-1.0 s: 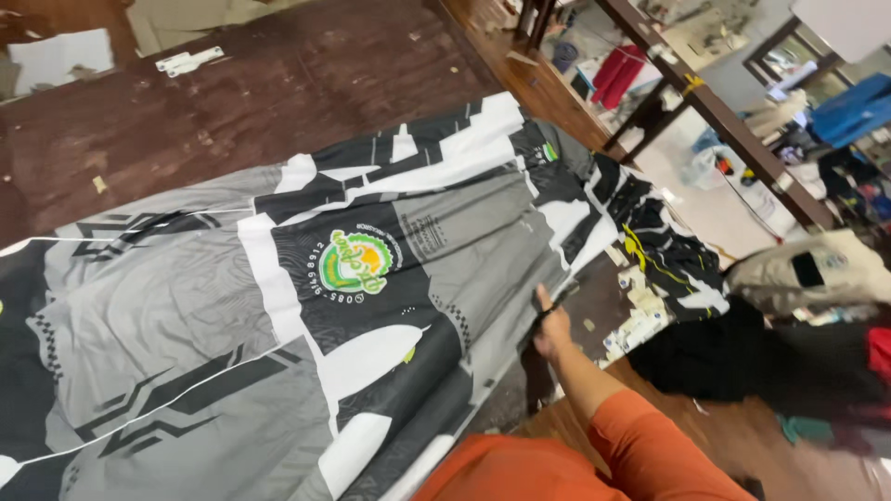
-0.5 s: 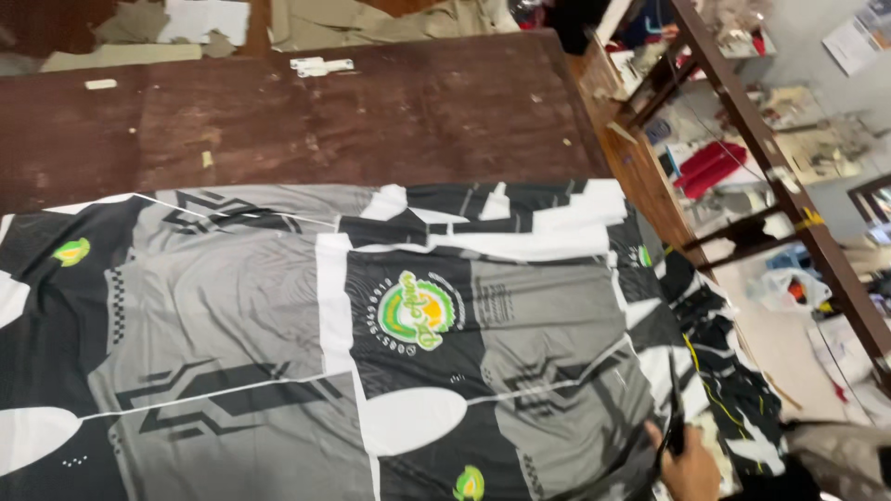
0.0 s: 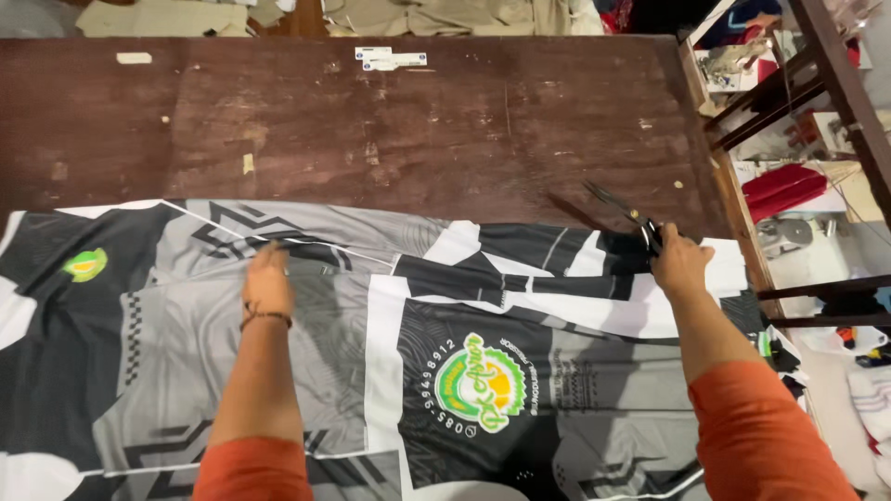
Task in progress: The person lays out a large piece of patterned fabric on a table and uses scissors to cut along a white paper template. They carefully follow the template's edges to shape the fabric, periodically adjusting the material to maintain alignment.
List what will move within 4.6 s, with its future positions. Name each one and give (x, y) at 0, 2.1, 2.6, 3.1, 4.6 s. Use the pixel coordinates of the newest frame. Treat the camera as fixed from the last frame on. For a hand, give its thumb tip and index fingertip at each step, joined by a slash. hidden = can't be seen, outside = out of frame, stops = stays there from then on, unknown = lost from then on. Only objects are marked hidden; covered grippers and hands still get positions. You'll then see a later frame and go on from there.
grey, black and white printed fabric: (383, 362) (420, 374) (386, 351) (356, 261) (375, 420)
large black scissors: (635, 218) (592, 253) (552, 192) hidden (617, 437)
right hand: (660, 264)/(662, 242) (574, 309)/(604, 284) (576, 221)/(585, 209) (519, 120)/(539, 111) (590, 454)/(609, 456)

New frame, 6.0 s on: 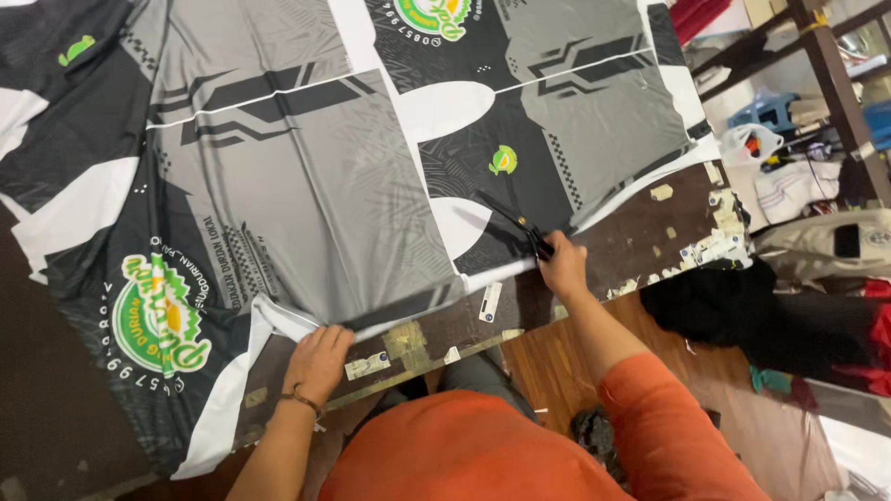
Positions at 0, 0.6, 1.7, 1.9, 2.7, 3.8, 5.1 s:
grey, black and white printed fabric: (341, 139) (345, 152) (340, 161) (333, 159) (344, 125) (335, 154) (361, 174)
large black scissors: (525, 227) (544, 261) (536, 328) (532, 333) (564, 223) (566, 321) (499, 373)
left hand: (355, 350)/(350, 350) (353, 355)/(339, 360) (372, 394)/(350, 385) (355, 292)/(347, 258) (315, 350)/(302, 318) (299, 390)/(286, 354) (469, 372)/(477, 344)
right hand: (541, 264)/(547, 251) (514, 289)/(535, 297) (516, 349)/(532, 366) (512, 371)/(528, 374) (530, 253)/(546, 259) (547, 340)/(562, 347) (499, 423)/(506, 418)

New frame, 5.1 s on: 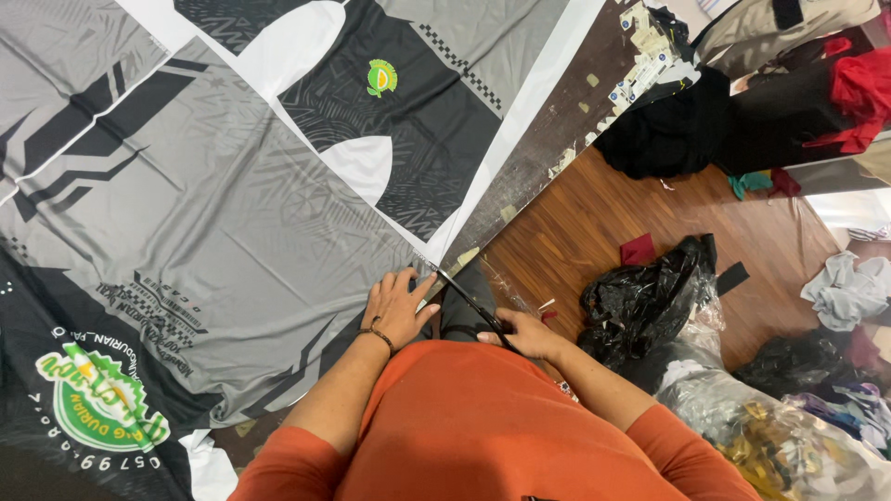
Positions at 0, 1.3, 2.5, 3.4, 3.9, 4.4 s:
grey, black and white printed fabric: (223, 167) (212, 175) (192, 159) (180, 152) (183, 146) (170, 124)
large black scissors: (471, 301) (452, 291) (421, 258) (394, 236) (382, 225) (437, 115)
left hand: (437, 315)/(435, 284) (432, 330)/(431, 298) (382, 293)/(372, 260) (362, 304)/(342, 258) (359, 303)/(339, 257) (252, 313)/(193, 282)
right hand: (487, 348)/(495, 339) (447, 322)/(473, 321) (416, 292)/(441, 294) (393, 269)/(419, 274) (381, 263)/(407, 265) (441, 156)/(460, 137)

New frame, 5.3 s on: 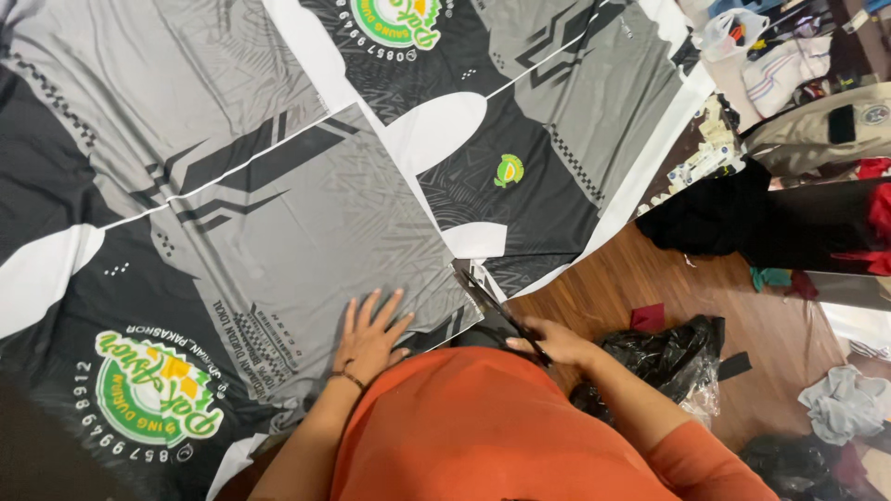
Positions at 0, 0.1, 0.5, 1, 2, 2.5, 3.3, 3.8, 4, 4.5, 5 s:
grey, black and white printed fabric: (320, 174) (320, 170) (322, 166) (319, 165) (318, 161) (318, 164) (321, 153) (315, 147) (313, 144) (318, 137) (313, 133)
large black scissors: (491, 303) (492, 303) (480, 296) (478, 293) (465, 272) (460, 264) (447, 241) (435, 219) (433, 219) (424, 204) (409, 182)
left hand: (406, 360)/(412, 323) (412, 362)/(418, 325) (412, 368)/(425, 334) (417, 367)/(429, 335) (412, 365)/(429, 336) (419, 359)/(427, 338) (379, 301)/(364, 256) (374, 307)/(363, 261) stops
right hand: (503, 347)/(516, 345) (492, 339)/(507, 339) (473, 332)/(491, 334) (474, 330)/(494, 336) (457, 305)/(476, 312) (447, 289)/(467, 298) (436, 267)/(458, 276) (421, 247)/(444, 258) (421, 248)/(443, 258) (412, 230)/(435, 241) (395, 204)/(418, 219)

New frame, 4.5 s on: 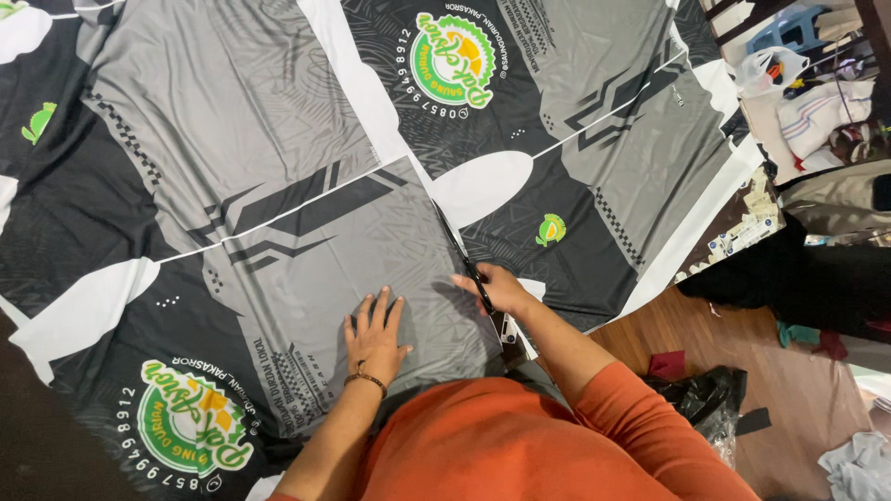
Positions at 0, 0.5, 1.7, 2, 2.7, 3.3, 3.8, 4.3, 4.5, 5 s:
grey, black and white printed fabric: (369, 188) (364, 184) (355, 165) (353, 144) (370, 151) (370, 152) (363, 159) (346, 162) stops
large black scissors: (466, 262) (454, 240) (441, 214) (451, 197) (467, 134) (462, 136) (449, 143) (423, 151) (415, 152) (400, 158)
left hand: (409, 356)/(401, 309) (409, 357)/(402, 309) (414, 349)/(403, 307) (424, 239)/(413, 209) (436, 221)/(427, 190) (435, 218)/(425, 186) stops
right hand: (454, 288)/(474, 298) (440, 263)/(460, 275) (428, 235)/(446, 245) (449, 222)/(465, 237) (499, 151)/(503, 135) (490, 154)/(497, 138) (479, 162)/(486, 145) (456, 170)/(467, 147) (453, 170)/(463, 146) (431, 179)/(443, 152)

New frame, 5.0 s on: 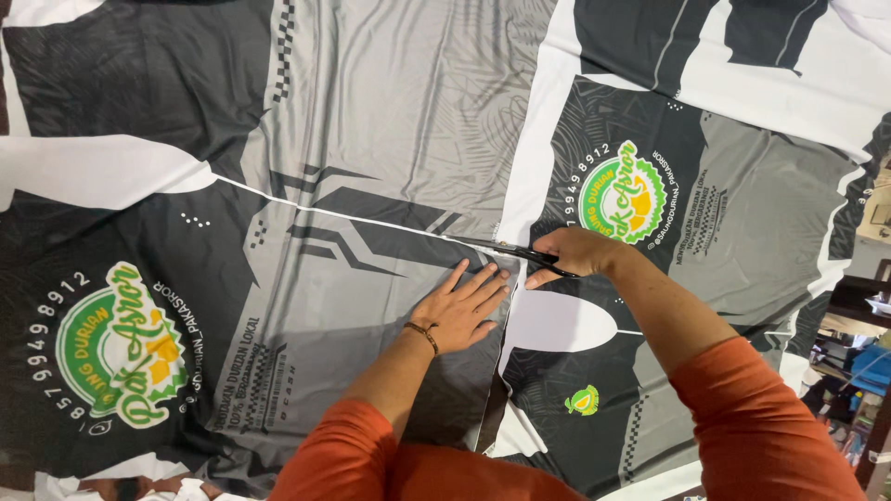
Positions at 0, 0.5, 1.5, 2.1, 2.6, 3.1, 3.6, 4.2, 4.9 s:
grey, black and white printed fabric: (459, 216) (459, 214) (453, 208) (448, 202) (416, 202) (438, 213) (449, 230) (437, 240) (440, 244)
large black scissors: (512, 250) (505, 250) (480, 248) (466, 242) (472, 289) (446, 400) (486, 411) (471, 316) (454, 309)
left hand: (497, 330)/(510, 296) (494, 331)/(509, 296) (495, 331)/(506, 296) (493, 331)/(506, 296) (344, 329)/(336, 296) (178, 399)/(123, 361) (151, 471)/(115, 426) (374, 457)/(385, 408) (377, 456)/(388, 409)
right hand: (528, 296)/(555, 278) (519, 296)/(546, 279) (494, 287)/(519, 274) (477, 280)/(499, 268) (470, 343)/(494, 338) (442, 435)/(461, 414) (481, 469)/(488, 431) (487, 355)/(510, 338) (465, 343)/(488, 326)

